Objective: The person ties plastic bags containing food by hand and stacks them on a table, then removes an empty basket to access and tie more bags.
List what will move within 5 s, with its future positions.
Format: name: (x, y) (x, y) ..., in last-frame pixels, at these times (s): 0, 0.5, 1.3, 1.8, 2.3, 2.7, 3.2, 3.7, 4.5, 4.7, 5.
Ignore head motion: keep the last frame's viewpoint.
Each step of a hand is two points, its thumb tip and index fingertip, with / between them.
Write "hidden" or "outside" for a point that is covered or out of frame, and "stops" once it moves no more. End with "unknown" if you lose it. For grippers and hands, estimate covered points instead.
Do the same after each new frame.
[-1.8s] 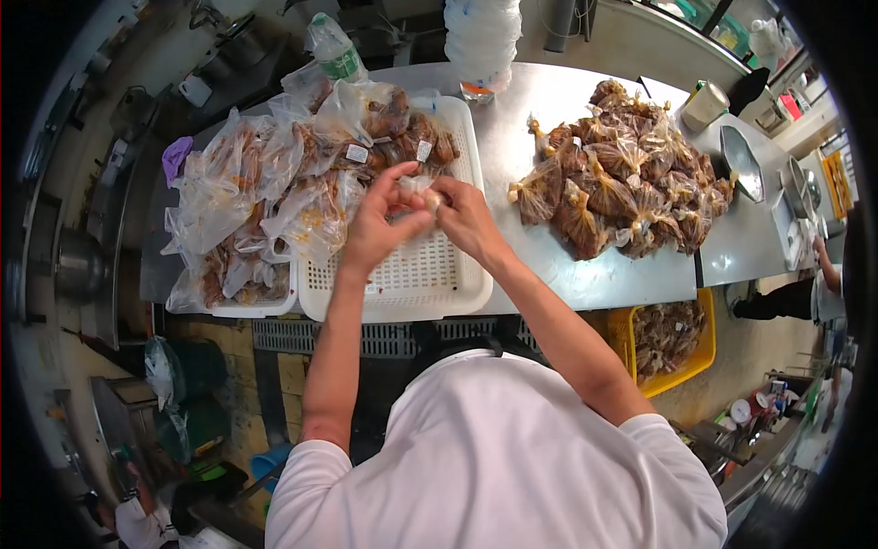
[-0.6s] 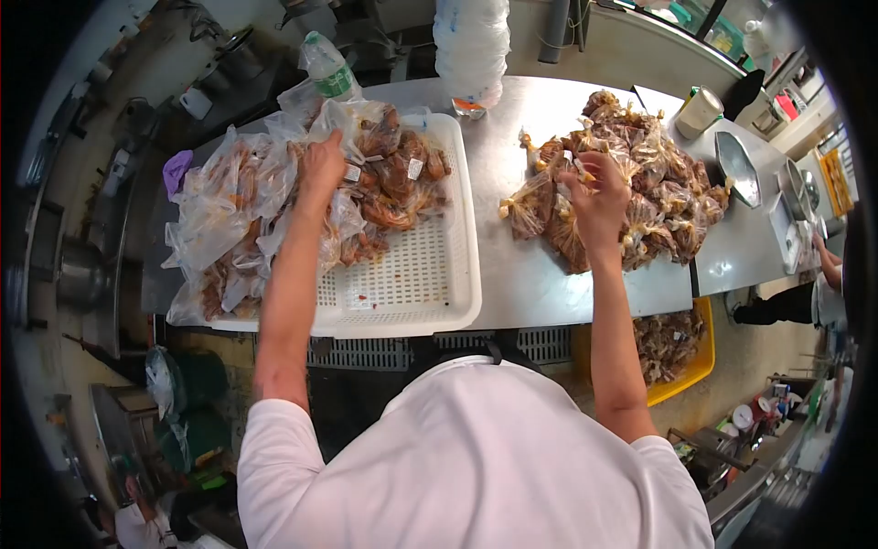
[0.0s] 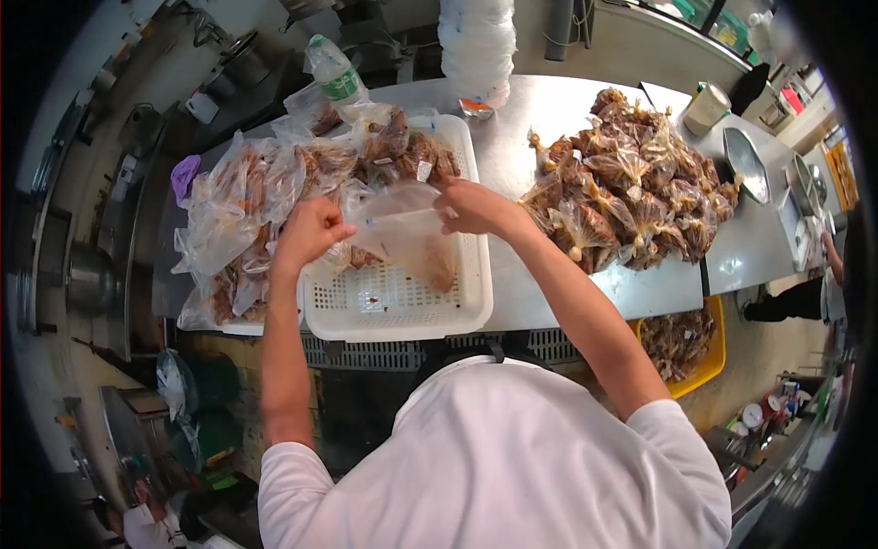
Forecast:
clear bag of brown meat: (421, 247) (420, 223) (443, 253) (378, 231) (429, 254) (458, 241) (566, 194) hidden hidden hidden hidden
clear bag of brown meat: (318, 237) (318, 237) (318, 237) (318, 237) (318, 237) (318, 237) (318, 237) (318, 237) (412, 272) (429, 259) (414, 242)
left hand: (343, 230)/(333, 228) (429, 211)/(424, 204) (391, 212)/(368, 182) (439, 270)/(454, 266) (430, 237)/(408, 198) (453, 227)/(452, 216) (445, 214)/(440, 201) (278, 225)/(257, 197) (360, 219)/(353, 226) (373, 216)/(367, 213) (425, 254)/(427, 235)
right hand: (452, 230)/(446, 220) (417, 252)/(443, 177) (421, 247)/(428, 247) (401, 222)/(399, 217) (426, 215)/(426, 209) (458, 236)/(455, 226) (589, 185)/(593, 168) (472, 221)/(473, 190) (427, 240)/(425, 228) (464, 237)/(454, 227) (413, 257)/(412, 228)

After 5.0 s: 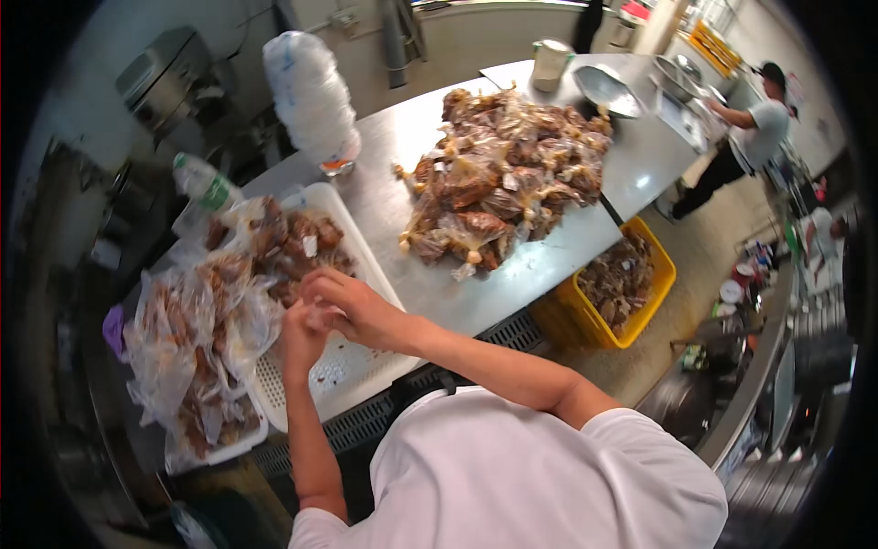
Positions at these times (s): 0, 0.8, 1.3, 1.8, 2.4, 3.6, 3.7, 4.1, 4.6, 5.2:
clear bag of brown meat: (321, 314) (316, 301) (302, 350) (278, 329) (323, 305) (516, 176) (517, 178) hidden hidden hidden
clear bag of brown meat: (261, 229) (261, 229) (261, 229) (261, 229) (261, 229) (261, 229) (261, 229) (263, 221) (302, 294) (311, 330)
left hand: (339, 320)/(332, 303) (330, 334)/(313, 293) (206, 333)/(209, 320) (293, 353)/(309, 351) (334, 302)/(311, 274) (317, 296)/(309, 285) (259, 264)/(253, 254) (250, 205)/(244, 205) (276, 291)/(264, 280) (267, 341)/(253, 345)
right hand: (321, 328)/(308, 304) (316, 321)/(321, 317) (319, 357)/(327, 347) (288, 314)/(290, 308) (326, 286)/(323, 281) (503, 163)/(506, 150) (499, 151)/(500, 141) (378, 241)/(371, 209) (301, 273)/(290, 259) (314, 298)/(314, 294)

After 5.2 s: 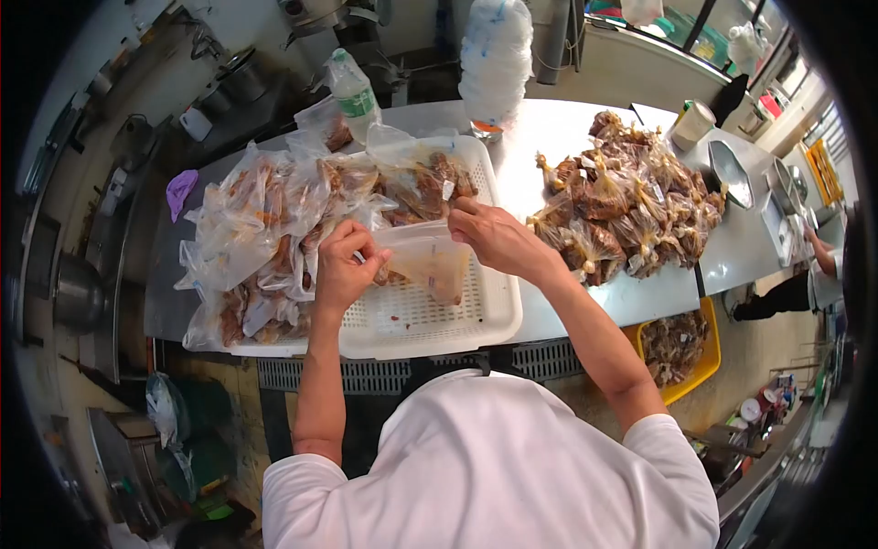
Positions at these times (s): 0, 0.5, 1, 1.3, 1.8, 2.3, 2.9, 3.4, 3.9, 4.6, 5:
clear bag of brown meat: (434, 265) (444, 250) (453, 247) (476, 238) (474, 260) (467, 290) (461, 262) (447, 256) (447, 237) (513, 258) (535, 200)
left hand: (388, 257)/(372, 254) (420, 228)/(407, 229) (458, 244)/(457, 227) (499, 257)/(490, 213) (467, 251)/(446, 219) (431, 217)/(427, 220) (438, 280)/(430, 271) (432, 240)/(426, 211) (443, 228)/(436, 227) (517, 266)/(515, 265) (377, 127)/(368, 115)
right hand: (462, 236)/(465, 232) (471, 241)/(502, 179) (464, 270)/(487, 197) (458, 233)/(454, 217) (446, 245)/(439, 225) (444, 271)/(443, 268) (465, 253)/(468, 252) (437, 226)/(437, 232) (454, 232)/(457, 227) (504, 254)/(518, 237) (536, 201)/(545, 186)

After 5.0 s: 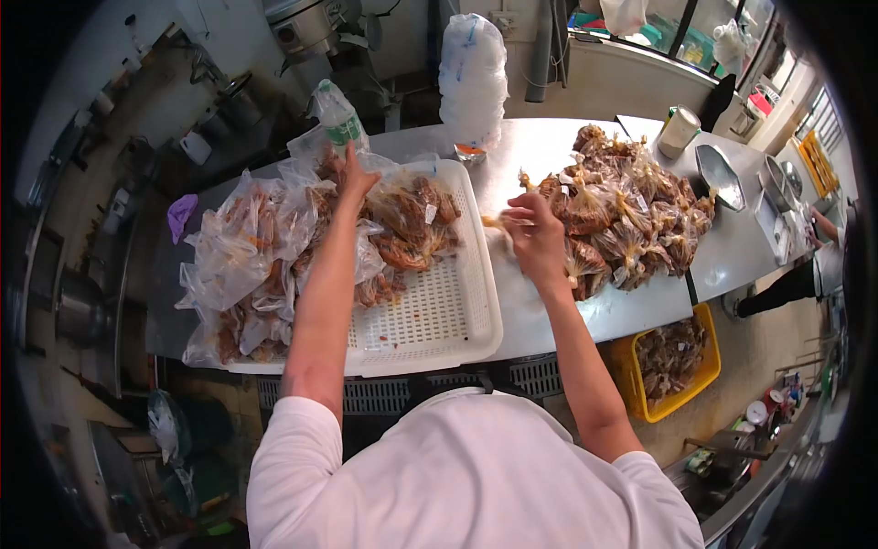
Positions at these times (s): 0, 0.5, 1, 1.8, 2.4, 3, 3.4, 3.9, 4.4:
clear bag of brown meat: (376, 181) (417, 255) (433, 282) (439, 283) (446, 275) (432, 308) (448, 301) (392, 251) (431, 275)
left hand: (361, 155)/(352, 144) (418, 201)/(402, 168) (411, 298)/(418, 267) (424, 286)/(423, 275) (464, 254)/(461, 256) (419, 229)/(396, 222) (438, 278)/(434, 245) (436, 291)/(449, 302) (432, 272)/(424, 247)
right hand: (508, 220)/(516, 205) (406, 215)/(400, 186) (466, 238)/(463, 230) (490, 241)/(483, 234) (432, 285)/(462, 235) (422, 280)/(413, 277) (421, 285)/(427, 290) (417, 254)/(417, 253) (428, 260)/(424, 257)

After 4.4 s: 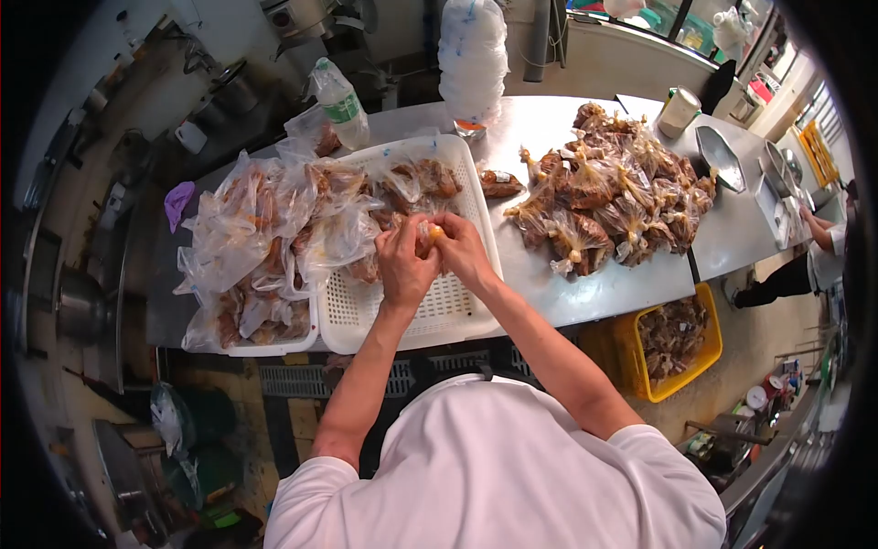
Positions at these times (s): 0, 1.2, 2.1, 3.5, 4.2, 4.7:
clear bag of brown meat: (434, 247) (522, 228) hidden hidden (510, 247) (510, 247)
clear bag of brown meat: (399, 188) (403, 188) (419, 219) (450, 248) (445, 257) (490, 241)
left hand: (435, 243)/(427, 217) (385, 186)/(392, 169) (412, 198)/(408, 197) (427, 269)/(425, 252) (449, 243)/(443, 205) (485, 227)/(480, 215)
right hand: (430, 232)/(427, 229) (509, 210)/(516, 186) (430, 210)/(445, 153) (459, 233)/(458, 229) (447, 221)/(445, 215) (495, 225)/(495, 226)

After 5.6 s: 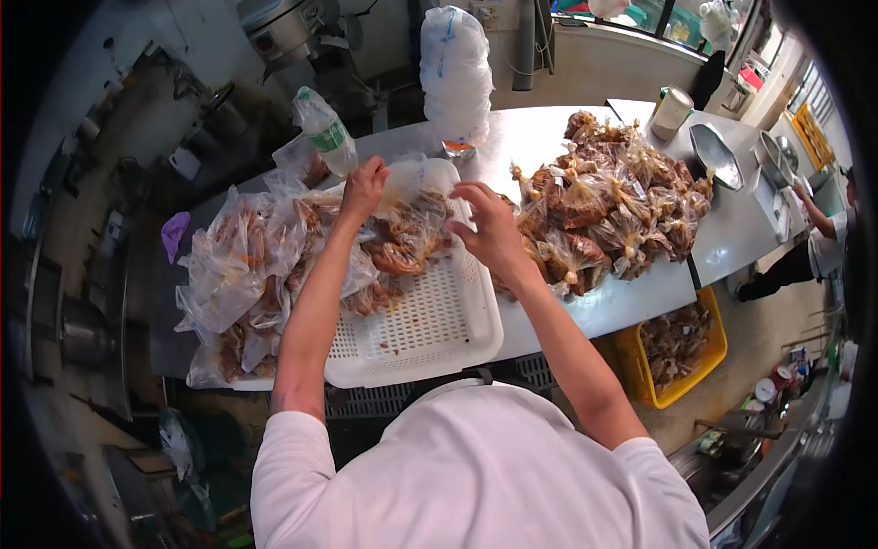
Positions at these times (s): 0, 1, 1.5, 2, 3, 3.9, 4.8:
clear bag of brown meat: (403, 209) (416, 269) (432, 302) (448, 299) (432, 299) (543, 246) (543, 240)
clear bag of brown meat: hidden hidden (408, 245) (408, 245) (408, 245) (425, 234) (407, 293)
left hand: (389, 172)/(382, 170) (430, 240)/(406, 247) (404, 239)/(392, 226) (412, 298)/(413, 276) (423, 264)/(415, 253) (425, 209)/(427, 198) (393, 264)/(372, 262)
right hand: (453, 226)/(457, 196) (425, 290)/(443, 208) (410, 285)/(418, 276) (446, 292)/(450, 289) (431, 278)/(434, 276) (544, 229)/(547, 209) (464, 246)/(459, 238)

